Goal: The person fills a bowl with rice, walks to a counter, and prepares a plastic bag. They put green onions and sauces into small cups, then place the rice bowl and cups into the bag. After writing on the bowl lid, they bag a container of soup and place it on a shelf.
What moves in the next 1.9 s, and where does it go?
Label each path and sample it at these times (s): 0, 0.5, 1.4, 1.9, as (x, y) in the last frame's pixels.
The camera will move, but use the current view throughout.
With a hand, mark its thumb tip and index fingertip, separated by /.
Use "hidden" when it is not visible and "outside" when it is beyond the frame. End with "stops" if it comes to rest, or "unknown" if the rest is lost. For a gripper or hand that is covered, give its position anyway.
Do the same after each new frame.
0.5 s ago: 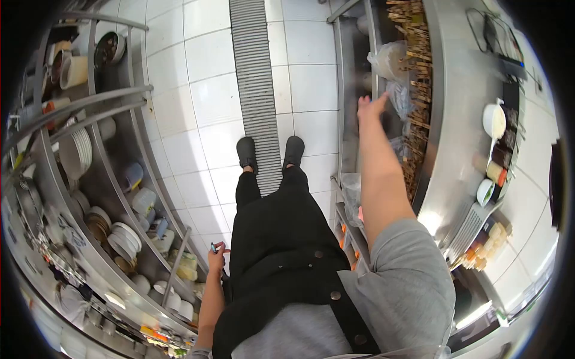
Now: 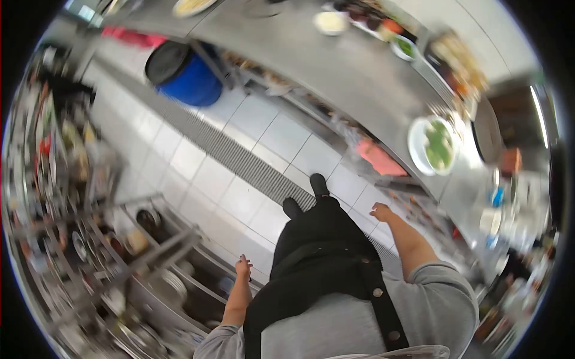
blue marker pen: (243, 258) (300, 164) (400, 115) (387, 83)
left hand: (243, 254)/(249, 259) (307, 166)/(306, 175) (405, 130)/(403, 129) (393, 96)/(386, 96)
right hand: (368, 216)/(372, 209) (381, 262)/(387, 259) (426, 226)/(423, 224) (445, 127)/(441, 124)

